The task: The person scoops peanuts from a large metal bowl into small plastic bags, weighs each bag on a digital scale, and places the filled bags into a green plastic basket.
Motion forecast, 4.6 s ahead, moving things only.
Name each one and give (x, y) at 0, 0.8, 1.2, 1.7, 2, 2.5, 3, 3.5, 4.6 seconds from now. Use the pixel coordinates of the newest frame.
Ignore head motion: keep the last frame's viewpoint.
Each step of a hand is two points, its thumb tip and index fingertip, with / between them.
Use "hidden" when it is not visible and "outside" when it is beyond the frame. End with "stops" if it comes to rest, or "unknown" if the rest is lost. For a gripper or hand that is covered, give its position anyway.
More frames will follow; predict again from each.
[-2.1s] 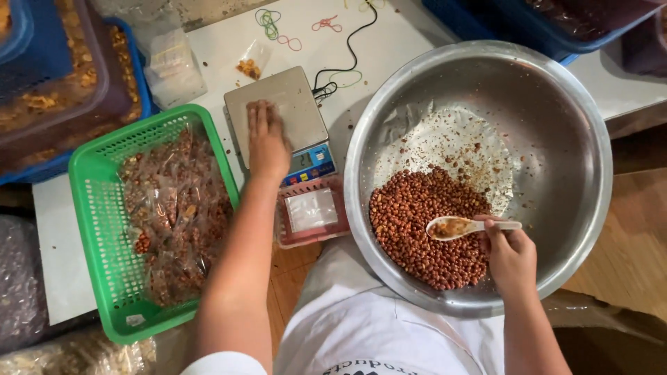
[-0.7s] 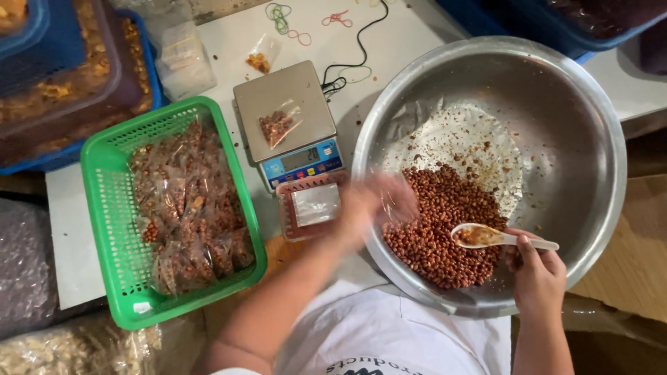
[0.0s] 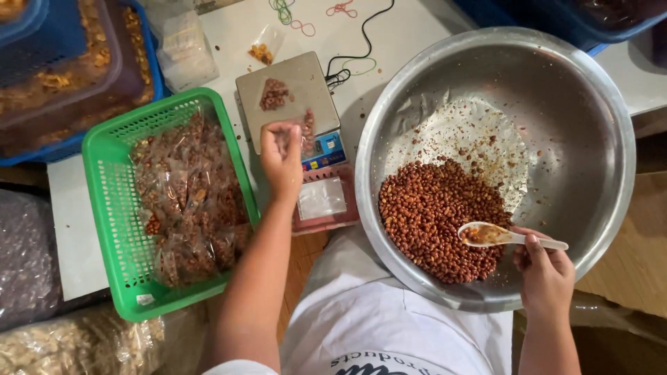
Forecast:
white plastic spoon: (505, 236) (505, 243) (499, 242) (501, 238) (505, 230) (467, 225) (479, 219) (485, 210) (500, 216)
small clear peanut bag 1: (305, 132) (424, 246) (294, 125) (191, 107) (201, 120) hidden hidden hidden hidden
small clear peanut bag 2: (275, 95) (275, 95) (275, 95) (187, 104) (199, 118) hidden hidden hidden hidden
small clear peanut bag 3: hidden hidden hidden hidden hidden (324, 194) (324, 190) (367, 190) (453, 220)
left hand: (295, 129)/(291, 130) (421, 216)/(435, 229) (300, 130)/(308, 117) (171, 86)/(163, 83) (204, 116)/(190, 109) (318, 211)/(324, 199) (322, 217)/(323, 186) (381, 177)/(389, 196) (447, 239)/(452, 218)
right hand: (529, 237)/(516, 233) (528, 244)/(516, 239) (521, 241)/(512, 236) (522, 236)/(517, 230) (527, 224)/(523, 222) (465, 227)/(458, 225) (497, 215)/(486, 215) (508, 204)/(501, 205) (527, 238)/(504, 215)

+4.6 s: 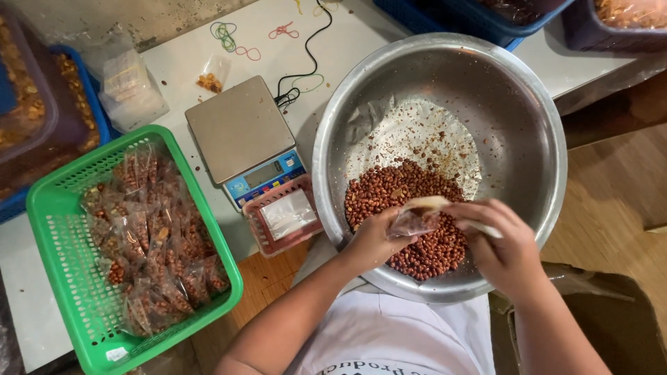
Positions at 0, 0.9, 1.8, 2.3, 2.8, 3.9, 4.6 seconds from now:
white plastic spoon: (450, 213) (444, 224) (439, 214) (473, 189) (490, 199) (484, 224) (480, 226)
small clear peanut bag 3: (413, 222) (253, 137) (253, 137) (253, 137) (253, 137) (375, 209) (387, 232)
small clear peanut bag 4: (289, 214) (294, 211) (324, 214) (400, 223) (364, 191) (225, 127) (225, 127)
left hand: (411, 241)/(412, 220) (286, 214)/(289, 212) (310, 192)/(328, 218) (409, 232)/(407, 229) (369, 189)/(378, 190) (374, 203)/(391, 183) (388, 217)/(400, 216)
right hand: (477, 229)/(452, 211) (461, 218)/(455, 217) (458, 209)/(450, 210) (500, 186)/(482, 183) (516, 210)/(508, 200) (509, 228)/(501, 221) (504, 228)/(495, 222)

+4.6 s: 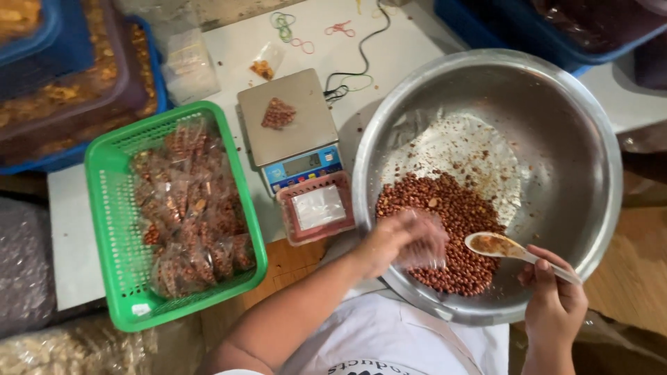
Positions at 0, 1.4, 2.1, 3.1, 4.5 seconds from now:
white plastic spoon: (517, 252) (521, 258) (517, 256) (509, 243) (531, 255)
small clear peanut bag 3: (422, 242) (278, 133) (278, 133) (335, 167) (302, 116)
small clear peanut bag 4: (278, 114) (427, 237) (423, 237) (264, 121) (264, 121)
left hand: (424, 227)/(436, 228) (423, 227)/(432, 217) (425, 222)/(431, 217) (335, 158)/(351, 157) (307, 112)/(293, 100)
right hand: (543, 258)/(534, 251) (544, 266)/(536, 257) (543, 262)/(533, 255) (532, 246)/(519, 240) (558, 259)/(550, 252)

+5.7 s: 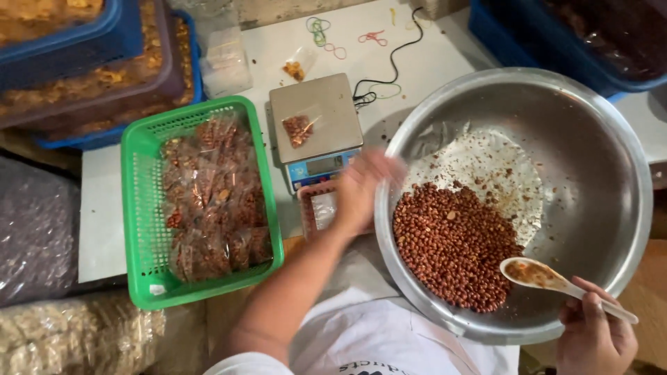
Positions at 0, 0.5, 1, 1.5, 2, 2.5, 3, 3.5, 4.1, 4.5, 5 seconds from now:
white plastic spoon: (563, 285) (551, 272) (507, 259) (467, 247) (494, 235) (548, 220) (527, 242) (490, 267) (507, 260) (503, 257) (497, 249)
small clear peanut bag 4: (381, 170) (289, 120) hidden hidden hidden hidden hidden hidden hidden hidden hidden
small clear peanut bag 5: hidden hidden (340, 207) (340, 207) (350, 179) (458, 237) (475, 241) (467, 226) (421, 156) (336, 134) (326, 118)
small clear peanut bag 6: hidden hidden hidden hidden hidden hidden hidden (364, 201) (364, 201) (364, 201) (345, 205)
left hand: (385, 164)/(396, 172) (282, 111)/(282, 111) (217, 127)/(197, 123) (335, 222)/(337, 213) (337, 159)/(353, 181) (450, 243)/(454, 243) (465, 264)/(468, 240) (472, 209)/(479, 211) (423, 149)/(429, 157) (347, 142)/(341, 130) (337, 214)/(335, 197)
right hand: (589, 294)/(581, 283) (578, 276)/(562, 269) unknown

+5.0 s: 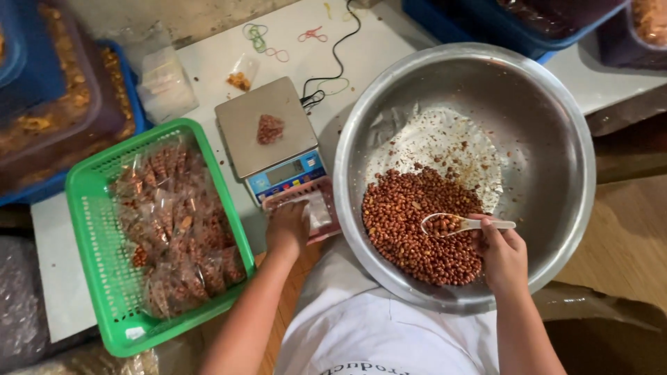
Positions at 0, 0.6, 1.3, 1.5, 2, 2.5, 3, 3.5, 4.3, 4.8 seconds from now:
white plastic spoon: (465, 224) (469, 222) (492, 206) (503, 202) (501, 200) (476, 226) (487, 215) (501, 208) (503, 226) (519, 219)
small clear peanut bag 5: (271, 128) (271, 128) (271, 128) (271, 128) (271, 128) (271, 128) (324, 151) (423, 237) (244, 132) hidden
small clear peanut bag 6: (311, 210) (351, 204) (421, 224) (429, 223) (435, 223) (261, 125) (255, 121) (255, 121) (243, 137) hidden
left hand: (308, 219)/(304, 202) (352, 187)/(359, 211) (426, 225)/(427, 224) (431, 234)/(430, 231) (430, 230)/(435, 225) (272, 126)/(270, 114) (320, 147)/(334, 149) (429, 256)/(435, 214) (234, 126)/(228, 112) (185, 162)/(185, 155)
right hand: (485, 221)/(478, 218) (490, 218)/(483, 214) (518, 200)/(509, 199) (529, 201)/(515, 199) (525, 224)/(510, 210) (496, 224)/(481, 221) (510, 216)/(495, 212) (526, 211)/(512, 203) (525, 220)/(519, 215) (540, 215)/(536, 212)

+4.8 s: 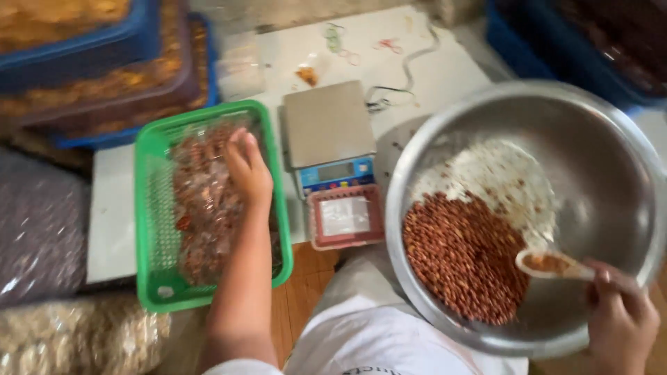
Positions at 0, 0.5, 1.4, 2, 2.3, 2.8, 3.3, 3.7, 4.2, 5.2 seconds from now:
white plastic spoon: (573, 270) (497, 283) (532, 259) (498, 279) (502, 264) (507, 253) (543, 231) (585, 248) (583, 266) (533, 274)
small clear peanut bag 7: (345, 215) (346, 211) (483, 259) (349, 145) (341, 138) (341, 138) (341, 138) (341, 138) (341, 138) (424, 215)
small clear peanut bag 8: hidden hidden (355, 215) (355, 215) (356, 214) (351, 193) (466, 246) (436, 206) (340, 142) (323, 120)
left hand: (250, 141)/(249, 134) (345, 236)/(345, 213) (481, 282)/(483, 256) (352, 143)/(350, 130) (347, 219)/(354, 204) (344, 181)/(348, 184) (472, 259)/(473, 250) (429, 196)/(442, 205) (351, 143)/(349, 138) (417, 199)/(430, 206)
right hand: (599, 271)/(593, 267) (513, 285)/(506, 283) (550, 275)/(532, 260) (501, 275)/(492, 274) (521, 262)/(509, 262) (532, 252)/(519, 250) (577, 252)/(554, 242) (617, 265)/(604, 253) (615, 278)/(604, 268) (552, 288)/(544, 273)

